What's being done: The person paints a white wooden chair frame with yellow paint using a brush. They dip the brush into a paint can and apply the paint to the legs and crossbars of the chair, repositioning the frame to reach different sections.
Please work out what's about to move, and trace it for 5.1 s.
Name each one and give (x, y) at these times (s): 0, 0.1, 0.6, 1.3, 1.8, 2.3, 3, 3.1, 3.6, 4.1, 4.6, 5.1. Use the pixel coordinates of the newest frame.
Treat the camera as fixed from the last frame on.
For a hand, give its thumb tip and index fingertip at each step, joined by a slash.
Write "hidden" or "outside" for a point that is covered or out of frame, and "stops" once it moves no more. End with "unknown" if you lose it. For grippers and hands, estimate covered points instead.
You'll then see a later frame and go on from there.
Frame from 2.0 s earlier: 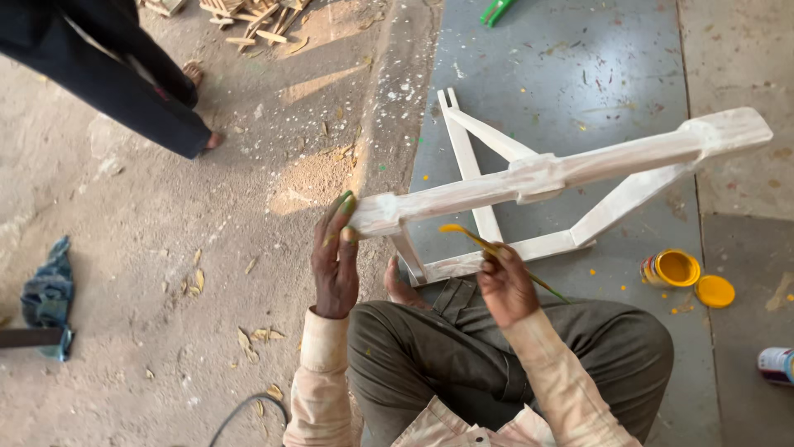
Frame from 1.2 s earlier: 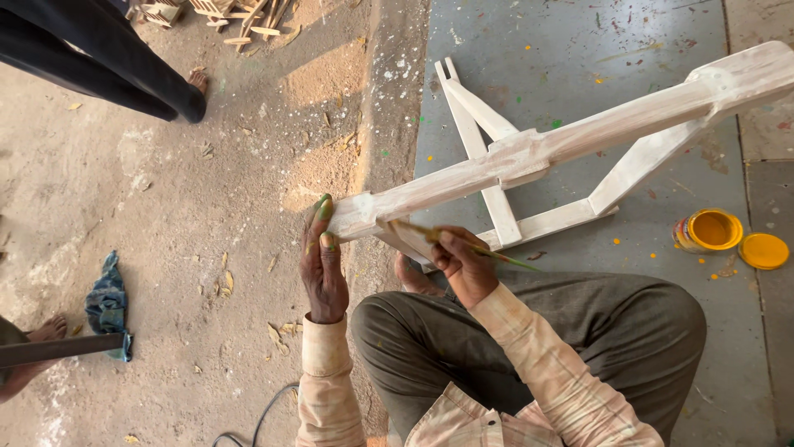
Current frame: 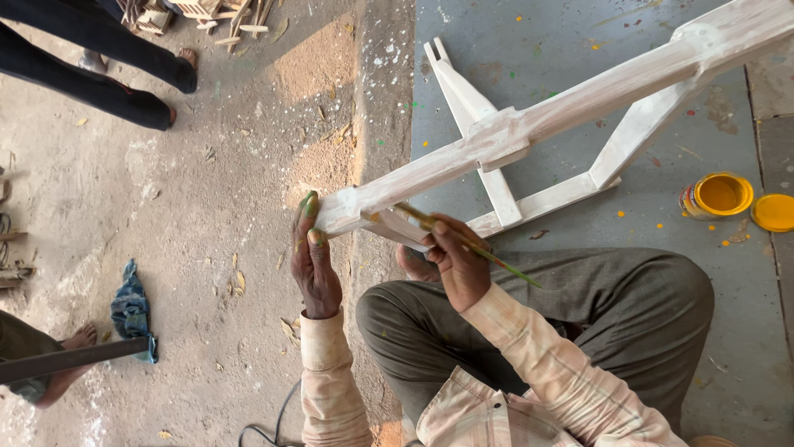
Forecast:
white wooden chair frame: (499, 139) (494, 138) (490, 141) (484, 145) (489, 148) (486, 147) (467, 143) (468, 144) (468, 143) (468, 141) (496, 138) (493, 139)
green-handled paintbrush: (465, 242) (451, 249) (456, 237) (468, 225) (472, 232) (536, 237) outside (781, 226) (787, 227) outside (649, 239) (468, 220)
right hand: (444, 231)/(436, 221) (433, 240)/(424, 233) (437, 229)/(428, 219) (447, 218)/(438, 210) (458, 224)/(448, 217) (519, 232)/(515, 223) (745, 192)/(763, 189) (734, 191)/(752, 187) (735, 195)/(752, 191) (785, 215)/outside (636, 226)/(628, 215) (448, 212)/(442, 208)

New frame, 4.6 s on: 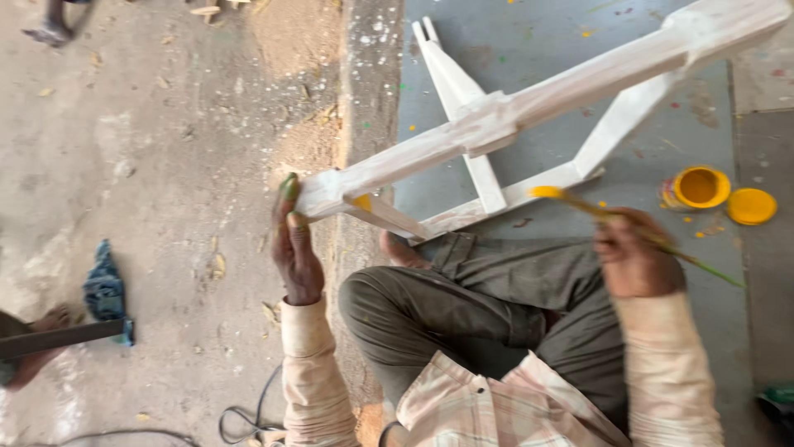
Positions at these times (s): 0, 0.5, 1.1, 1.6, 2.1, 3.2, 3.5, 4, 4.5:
green-handled paintbrush: (633, 230) (454, 209) (460, 184) (478, 205) (454, 195) (438, 222) (433, 219) (444, 224) (466, 225)
right hand: (621, 216)/(613, 206) (433, 201)/(427, 197) (426, 181)/(419, 175) (443, 201)/(441, 196) (429, 192)/(422, 186) (420, 209)/(415, 205) (420, 213)/(414, 208) (423, 211)/(419, 206) (433, 216)/(433, 212)

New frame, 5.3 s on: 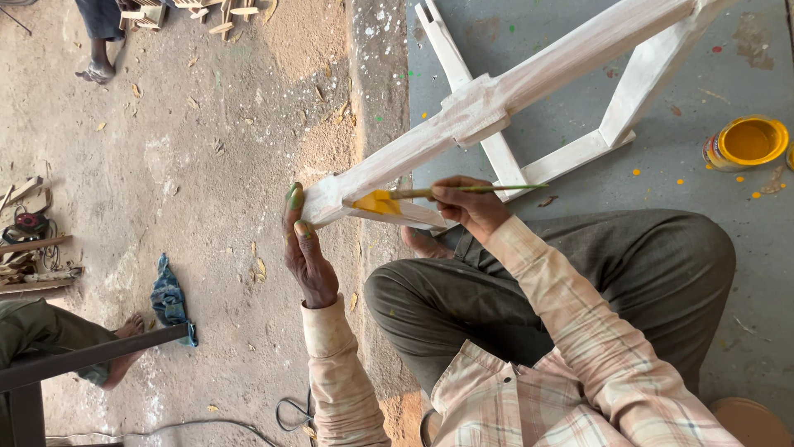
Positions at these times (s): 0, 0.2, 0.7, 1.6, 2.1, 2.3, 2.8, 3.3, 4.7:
white wooden chair frame: (475, 109) (475, 109) (475, 109) (476, 108) (455, 77) (386, 51) (331, 78) (300, 125) (299, 124)
green-handled paintbrush: (465, 190) (492, 197) (474, 194) outside (758, 240) (763, 241) outside outside outside
left hand: (298, 229)/(296, 195) (300, 230)/(296, 195) (299, 227)/(296, 192) (392, 194)/(345, 160) (464, 78)/(430, 46) (412, 47)/(359, 20) (368, 97)/(327, 70) (309, 136)/(304, 109) (311, 126)/(310, 116)
right hand: (432, 186)/(426, 182) (453, 193)/(452, 188) (446, 192)/(440, 185) (784, 211)/(784, 204) (737, 217)/(736, 211) (745, 219)/(743, 215) outside outside outside

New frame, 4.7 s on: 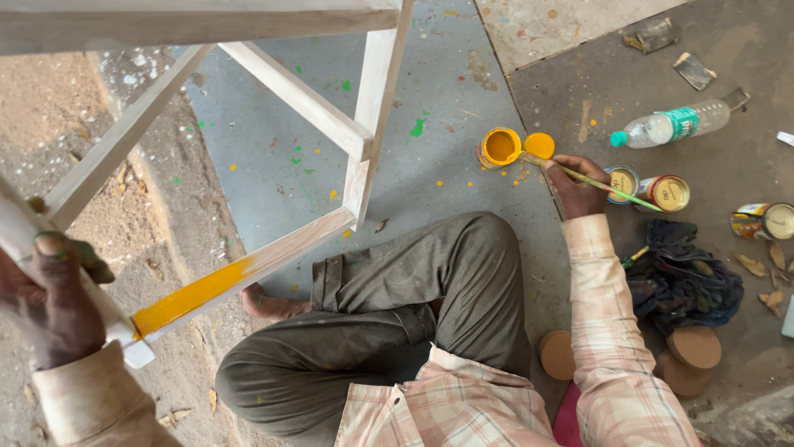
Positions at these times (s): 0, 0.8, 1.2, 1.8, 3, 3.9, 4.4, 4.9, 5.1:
white wooden chair frame: (31, 236) (55, 232) (81, 218) (115, 206) (123, 210) (148, 209) (157, 222) (154, 222) (125, 229)
green-handled paintbrush: (588, 180) (418, 246) (384, 260) (382, 259) (379, 257) (382, 267) (396, 265) stops
left hand: (51, 239)/(50, 216) (111, 293)/(65, 256) (149, 295)/(84, 266) (169, 306)/(102, 272) (185, 312)/(105, 280) (194, 323)/(114, 290) (195, 337)/(117, 302) stops
right hand: (546, 155)/(551, 151) (388, 230)/(391, 220) (357, 245)/(361, 233) (361, 246)/(365, 236) (360, 241)/(364, 230) (355, 246)/(358, 235) (365, 248)/(369, 237) stops

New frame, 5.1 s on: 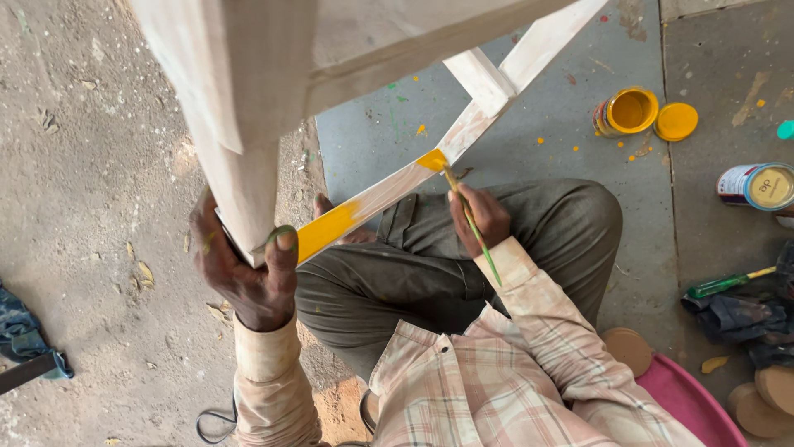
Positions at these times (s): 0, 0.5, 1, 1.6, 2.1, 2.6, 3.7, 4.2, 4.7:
white wooden chair frame: (242, 112) (232, 106) (278, 115) (315, 118) (328, 127) (339, 125) (309, 118) (314, 92) (303, 98)
green-handled paintbrush: (470, 220) (466, 217) (470, 213) (482, 198) (488, 193) (461, 216) (686, 226) (672, 151) (678, 161)
left hand: (287, 235)/(220, 183) (287, 232)/(218, 182) (302, 230)/(231, 180) (314, 236)/(243, 185) (317, 245)/(245, 191) (318, 244)/(246, 187) (308, 257)/(239, 196) (308, 245)/(237, 183) (306, 243)/(237, 187)
right hand: (448, 195)/(455, 185) (453, 195)/(459, 186) (447, 190)/(453, 183) (454, 167)/(461, 159) (448, 178)/(444, 177) (428, 195)/(431, 186) (654, 180)/(662, 170) (646, 113)/(659, 109) (650, 128)/(662, 120)

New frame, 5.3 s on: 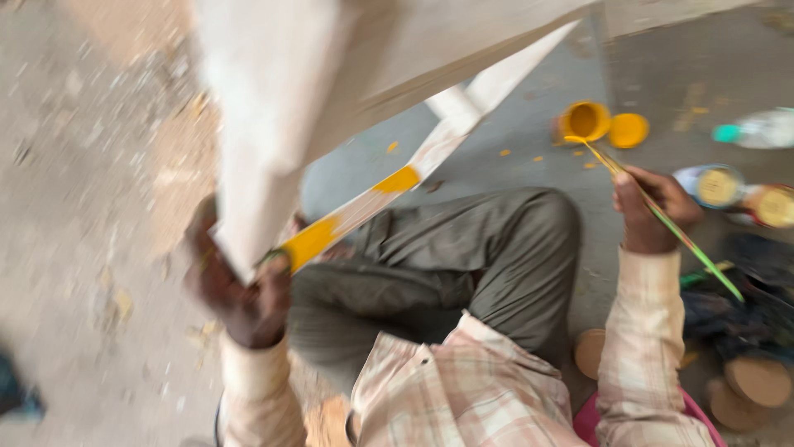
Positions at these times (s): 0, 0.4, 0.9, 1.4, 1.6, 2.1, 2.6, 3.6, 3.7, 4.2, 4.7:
white wooden chair frame: (292, 118) (308, 133) (316, 141) (312, 146) (316, 151) (319, 151) (335, 163) (420, 208) (416, 208) (408, 202) (389, 213)
green-handled paintbrush: (658, 212) (462, 233) (447, 244) (445, 238) (443, 251) (452, 235) (447, 233) hidden hidden hidden hidden
left hand: (279, 258)/(216, 205) (289, 261)/(217, 200) (291, 263)/(218, 211) (293, 264)/(219, 211) (292, 266)/(218, 213) (294, 270)/(219, 214) (297, 278)/(224, 220) (320, 292)/(243, 228) (321, 291)/(240, 230) (316, 289)/(239, 231) (314, 296)/(224, 247)
right hand: (623, 174)/(622, 172) (436, 209)/(443, 200) (419, 218)/(424, 212) (418, 214)/(425, 209) (414, 224)/(420, 218) (415, 216)/(418, 213) (408, 197)/(417, 204) (393, 203)/(398, 207) (407, 189)/(411, 194) (393, 184)/(398, 188) (403, 198)/(408, 200)

